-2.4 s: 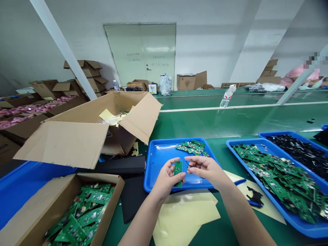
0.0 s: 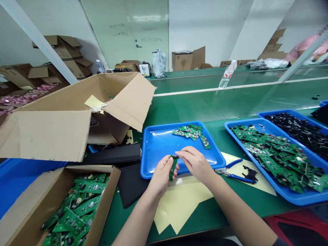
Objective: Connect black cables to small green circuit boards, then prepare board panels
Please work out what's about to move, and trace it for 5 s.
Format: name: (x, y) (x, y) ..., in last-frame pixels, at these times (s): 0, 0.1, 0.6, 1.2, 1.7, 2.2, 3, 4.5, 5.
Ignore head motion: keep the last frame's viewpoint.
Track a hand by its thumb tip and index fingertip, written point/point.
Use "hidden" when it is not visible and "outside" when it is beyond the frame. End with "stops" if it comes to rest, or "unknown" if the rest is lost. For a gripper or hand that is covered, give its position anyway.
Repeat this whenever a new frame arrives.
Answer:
small green circuit board: (173, 168) (174, 168) (175, 168) (179, 163) (172, 160) (178, 163) (174, 161) (159, 156) (173, 161)
thin black cable strip: (176, 157) (177, 157) (183, 150) (184, 154) (176, 150) (182, 150) (184, 149) (177, 182) (192, 181)
left hand: (176, 157)/(177, 163) (177, 158)/(178, 164) (176, 157)/(180, 162) (184, 169)/(183, 155) (175, 165)/(169, 150) (177, 167)/(179, 159) (174, 166)/(177, 155) (160, 162)/(160, 149) (173, 167)/(176, 156)
right hand: (182, 156)/(174, 154) (183, 155)/(176, 157) (191, 155)/(187, 145) (185, 159)/(183, 160) (184, 164)/(179, 152) (188, 157)/(170, 164) (188, 153)/(180, 140) (196, 196)/(195, 212) (182, 166)/(181, 174)

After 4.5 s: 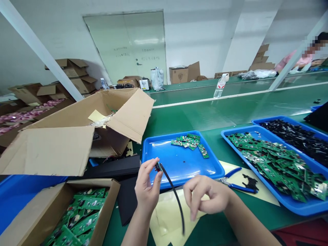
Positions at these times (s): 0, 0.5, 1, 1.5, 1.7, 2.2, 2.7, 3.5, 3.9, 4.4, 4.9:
small green circuit board: (158, 167) (171, 172) (171, 172) (175, 175) (177, 179) (175, 183) (174, 181) (175, 186) (165, 178) (175, 169) (174, 171)
thin black cable strip: (176, 193) (190, 191) (203, 199) (208, 205) (203, 203) (179, 171) (176, 167) (177, 172) (180, 171) (179, 161) (181, 154)
left hand: (159, 173)/(158, 160) (172, 178)/(173, 167) (173, 178)/(172, 165) (175, 179)/(174, 164) (175, 176)/(177, 166) (173, 173)/(174, 168) (175, 172)/(172, 166) (180, 177)/(177, 176) (170, 169)/(170, 165) (176, 176)/(180, 162) (177, 176)/(177, 162)
right hand: (193, 207)/(193, 224) (179, 177)/(179, 184) (179, 177)/(184, 188) (179, 173)/(180, 179) (179, 171)/(180, 176) (178, 171)/(180, 176) (180, 169)/(176, 168) (182, 169)/(174, 167) (188, 178)/(183, 176) (180, 167)/(177, 169) (180, 172)/(180, 175)

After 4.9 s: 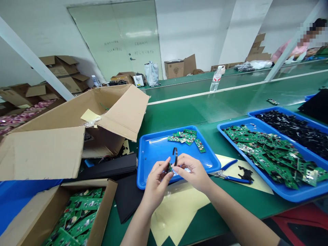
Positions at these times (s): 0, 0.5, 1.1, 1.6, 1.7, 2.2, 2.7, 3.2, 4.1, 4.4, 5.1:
small green circuit board: (169, 168) (162, 167) (169, 169) (172, 170) (173, 171) (173, 183) (168, 177) (171, 180) hidden hidden hidden
thin black cable strip: (176, 151) (187, 185) (192, 196) (198, 189) (198, 189) (197, 198) (201, 184) (186, 180) (273, 151) (252, 161) (187, 192)
small green circuit board: (200, 146) (200, 146) (200, 146) (200, 146) (200, 146) (200, 146) (200, 146) (200, 146) (200, 146) (198, 141) (162, 174)
left hand: (172, 173)/(173, 159) (165, 172)/(163, 160) (170, 173)/(169, 166) (173, 179)/(171, 164) (173, 178)/(170, 161) (172, 174)/(174, 168) (167, 169)/(165, 164) (169, 169)/(168, 169) (178, 173)/(179, 166) (175, 172)/(177, 166) (163, 166)/(167, 160)
right hand: (175, 169)/(175, 172) (220, 186)/(179, 177) (175, 175)/(178, 184) (174, 174)/(181, 182) (174, 173)/(180, 180) (175, 174)/(177, 179) (178, 167)/(186, 164) (175, 188)/(181, 178) (261, 150)/(268, 152) (197, 147)/(196, 144) (168, 177)/(174, 170)

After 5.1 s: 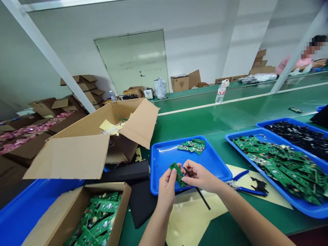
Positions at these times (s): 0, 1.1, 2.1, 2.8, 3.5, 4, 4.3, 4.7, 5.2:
thin black cable strip: (201, 195) (186, 170) (186, 173) (186, 174) (185, 174) (184, 174) (184, 174) (187, 174) (192, 165)
small green circuit board: (178, 175) (181, 181) (182, 182) (182, 182) (182, 183) (182, 184) (182, 183) (183, 183) (180, 179)
left hand: (177, 170)/(180, 165) (184, 173)/(187, 169) (186, 174)/(189, 174) (187, 175)/(189, 174) (186, 176)/(189, 177) (186, 175)/(189, 177) (186, 173)/(188, 178) (185, 173)/(188, 182) (179, 169)/(186, 173)
right hand: (183, 180)/(187, 174) (191, 175)/(184, 157) (189, 178)/(179, 164) (189, 178)/(179, 164) (189, 179)/(178, 166) (188, 178)/(178, 166) (188, 178)/(178, 167) (191, 173)/(182, 164) (201, 162)/(195, 153)

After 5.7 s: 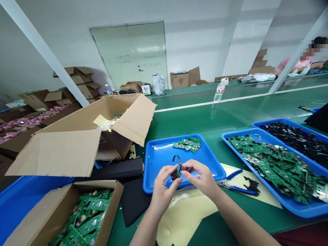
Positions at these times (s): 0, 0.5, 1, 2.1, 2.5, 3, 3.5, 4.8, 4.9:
thin black cable strip: (177, 157) (187, 160) (195, 168) (199, 191) (193, 190) (183, 171) (189, 177) (197, 189) (198, 188)
small green circuit board: (175, 174) (174, 171) (176, 173) (179, 176) (181, 179) (177, 184) (184, 190) (180, 175) (180, 176)
left hand: (181, 179)/(180, 166) (177, 176)/(177, 165) (175, 178)/(177, 168) (180, 183)/(180, 170) (178, 176)/(179, 163) (177, 172)/(183, 169) (188, 180)/(196, 186) (182, 180)/(181, 170) (182, 180)/(181, 171)
right hand: (183, 173)/(181, 170) (183, 176)/(180, 177) (198, 162)/(183, 180) (182, 180)/(191, 193) (182, 172)/(187, 181) (185, 170)/(186, 173) (189, 167)/(182, 158) (184, 179)/(190, 188) (185, 179)/(190, 188)

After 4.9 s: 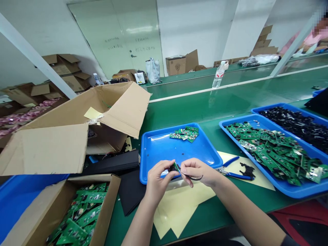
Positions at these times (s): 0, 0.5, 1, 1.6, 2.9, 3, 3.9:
thin black cable strip: (194, 178) (194, 175) (185, 179) (186, 165) (268, 141) (266, 138) (201, 137)
small green circuit board: (175, 167) (177, 169) (176, 176) (172, 177) hidden hidden hidden
right hand: (180, 170)/(185, 179) (180, 173)/(185, 180) (177, 171)/(183, 177) (186, 168)/(189, 172) (268, 144)/(272, 146) (260, 140)/(263, 143) (193, 136)/(198, 140)

